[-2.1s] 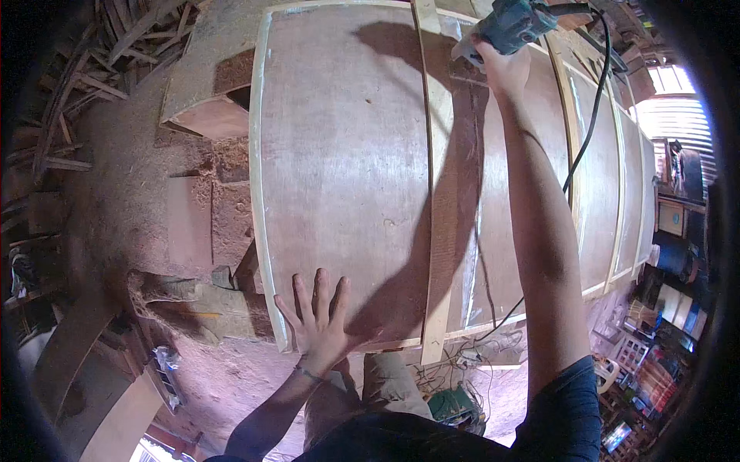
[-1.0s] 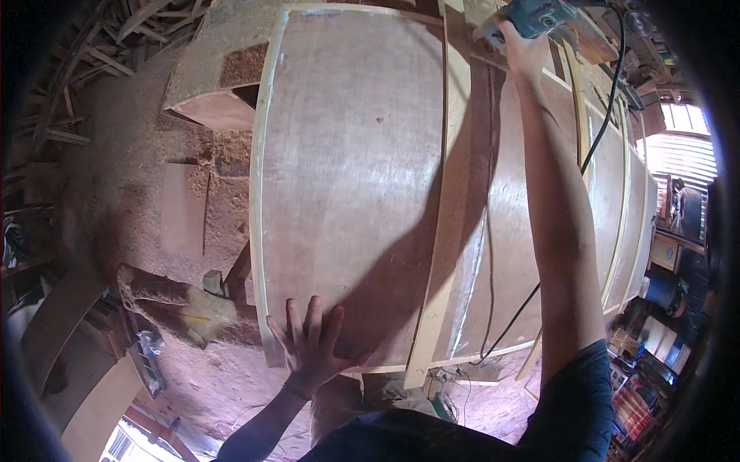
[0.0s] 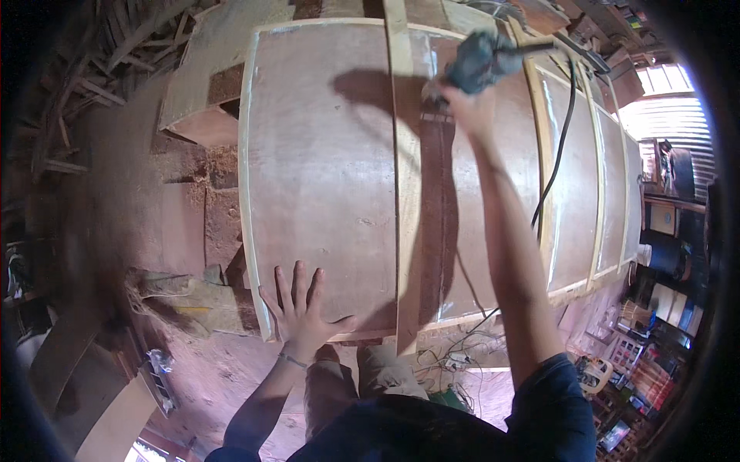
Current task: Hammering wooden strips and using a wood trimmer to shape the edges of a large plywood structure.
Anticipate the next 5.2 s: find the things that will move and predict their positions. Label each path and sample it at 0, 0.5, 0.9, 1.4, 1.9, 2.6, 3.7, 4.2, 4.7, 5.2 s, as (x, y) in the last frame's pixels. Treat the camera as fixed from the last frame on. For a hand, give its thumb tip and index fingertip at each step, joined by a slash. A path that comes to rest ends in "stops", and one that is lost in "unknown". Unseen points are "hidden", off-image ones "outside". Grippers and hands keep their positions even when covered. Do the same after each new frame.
teal corded wood trimmer: (474, 65) (474, 293) (481, 135) (445, 19) (469, 148) (541, 416) (566, 272) (574, 259) (572, 286) (579, 282)
left hand: (353, 318)/(320, 268) (350, 315)/(317, 264) (351, 317)/(317, 268) (348, 322)/(313, 273) (345, 310)/(312, 261) (435, 300)/(424, 256) unknown
right hand: (440, 85)/(446, 77) (429, 290)/(460, 251) (441, 151)/(454, 135) (437, 21)/(444, 17) (429, 171)/(446, 149) (520, 403)/(544, 399) (547, 286)/(555, 271) (553, 276)/(555, 265) (559, 287)/(561, 285) (559, 285)/(565, 277)

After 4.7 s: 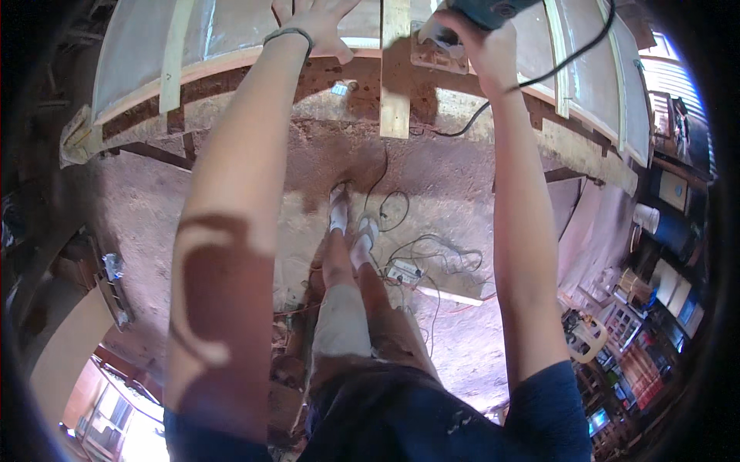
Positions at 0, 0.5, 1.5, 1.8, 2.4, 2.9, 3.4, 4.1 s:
teal corded wood trimmer: (480, 14) (496, 12) outside outside outside hidden hidden hidden
left hand: (345, 62)/outside (349, 58)/outside (360, 61)/outside (353, 53)/outside (332, 33)/outside (330, 38)/outside (331, 44)/(336, 9) (319, 49)/(338, 23)
right hand: (447, 12)/(451, 11) (454, 18)/(464, 10) outside outside outside outside unknown

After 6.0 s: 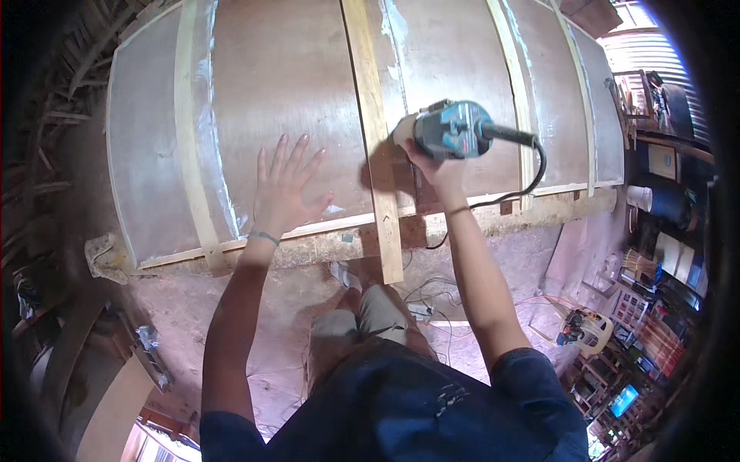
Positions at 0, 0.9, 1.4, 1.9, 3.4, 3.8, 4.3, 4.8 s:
teal corded wood trimmer: (446, 131) (407, 33) (468, 229) (554, 292) (567, 168) (572, 165) (574, 154) (574, 166)
right hand: (395, 148)/(416, 124) (377, 59)/(394, 38) (428, 224)/(461, 187) (526, 281)/(556, 260) (546, 168)/(551, 157) (552, 168)/(558, 154) (556, 163)/(558, 148) (549, 167)/(560, 153)

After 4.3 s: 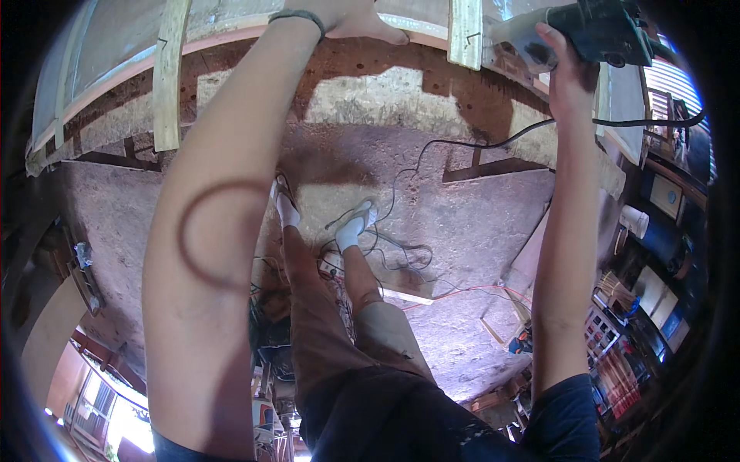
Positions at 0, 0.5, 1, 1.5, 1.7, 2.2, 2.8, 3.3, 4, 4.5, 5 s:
teal corded wood trimmer: (582, 35) (583, 47) (575, 37) (560, 12) outside outside hidden hidden hidden hidden hidden
right hand: (550, 41)/(554, 20) (536, 33)/(556, 27) (523, 21)/(560, 22) (507, 2)/outside outside outside unknown

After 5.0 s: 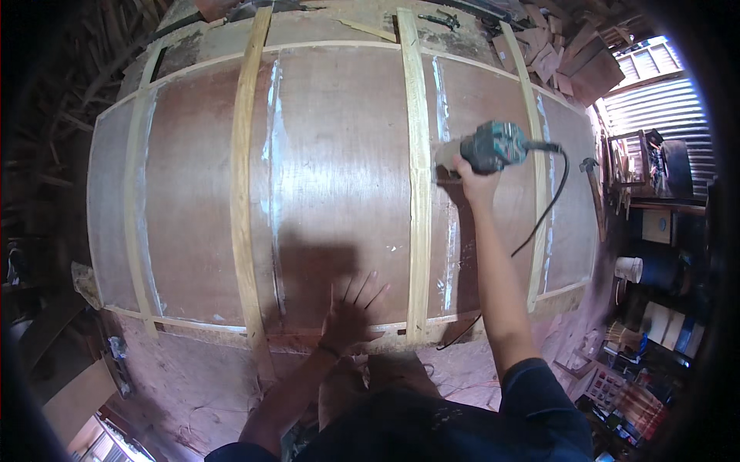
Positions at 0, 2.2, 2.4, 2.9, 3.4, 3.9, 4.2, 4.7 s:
teal corded wood trimmer: (487, 150) (467, 290) (478, 340) (554, 368) (571, 278) stops
left hand: (380, 334)/(385, 285) (370, 321)/(376, 274) (380, 320)/(378, 271) (481, 302)/(487, 262) (479, 297)/(497, 257) (480, 291)/(499, 255) (479, 286)/(500, 254) (487, 293)/(501, 252)
right hand: (454, 155)/(466, 142) (433, 294)/(452, 260) (444, 338)/(473, 308) (537, 361)/(554, 347) (554, 288)/(561, 273) (551, 286)/(555, 273) (556, 276)/(556, 270) (555, 273)/(555, 266)

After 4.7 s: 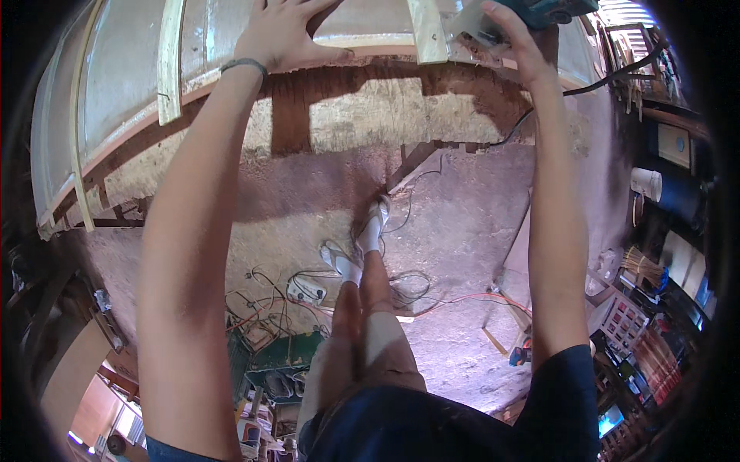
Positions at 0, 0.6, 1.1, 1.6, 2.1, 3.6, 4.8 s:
teal corded wood trimmer: (530, 12) (539, 13) (522, 7) (484, 24) (499, 30) (501, 16) (512, 5)
claw hammer with wooden handle: outside outside outside outside outside outside (349, 110)
right hand: (488, 9)/(490, 8) (494, 12)/(499, 13) (479, 14)/(489, 3) (458, 22)/(468, 14) (448, 57)/(467, 37) (553, 18)/(555, 17) (344, 152)/(374, 132)

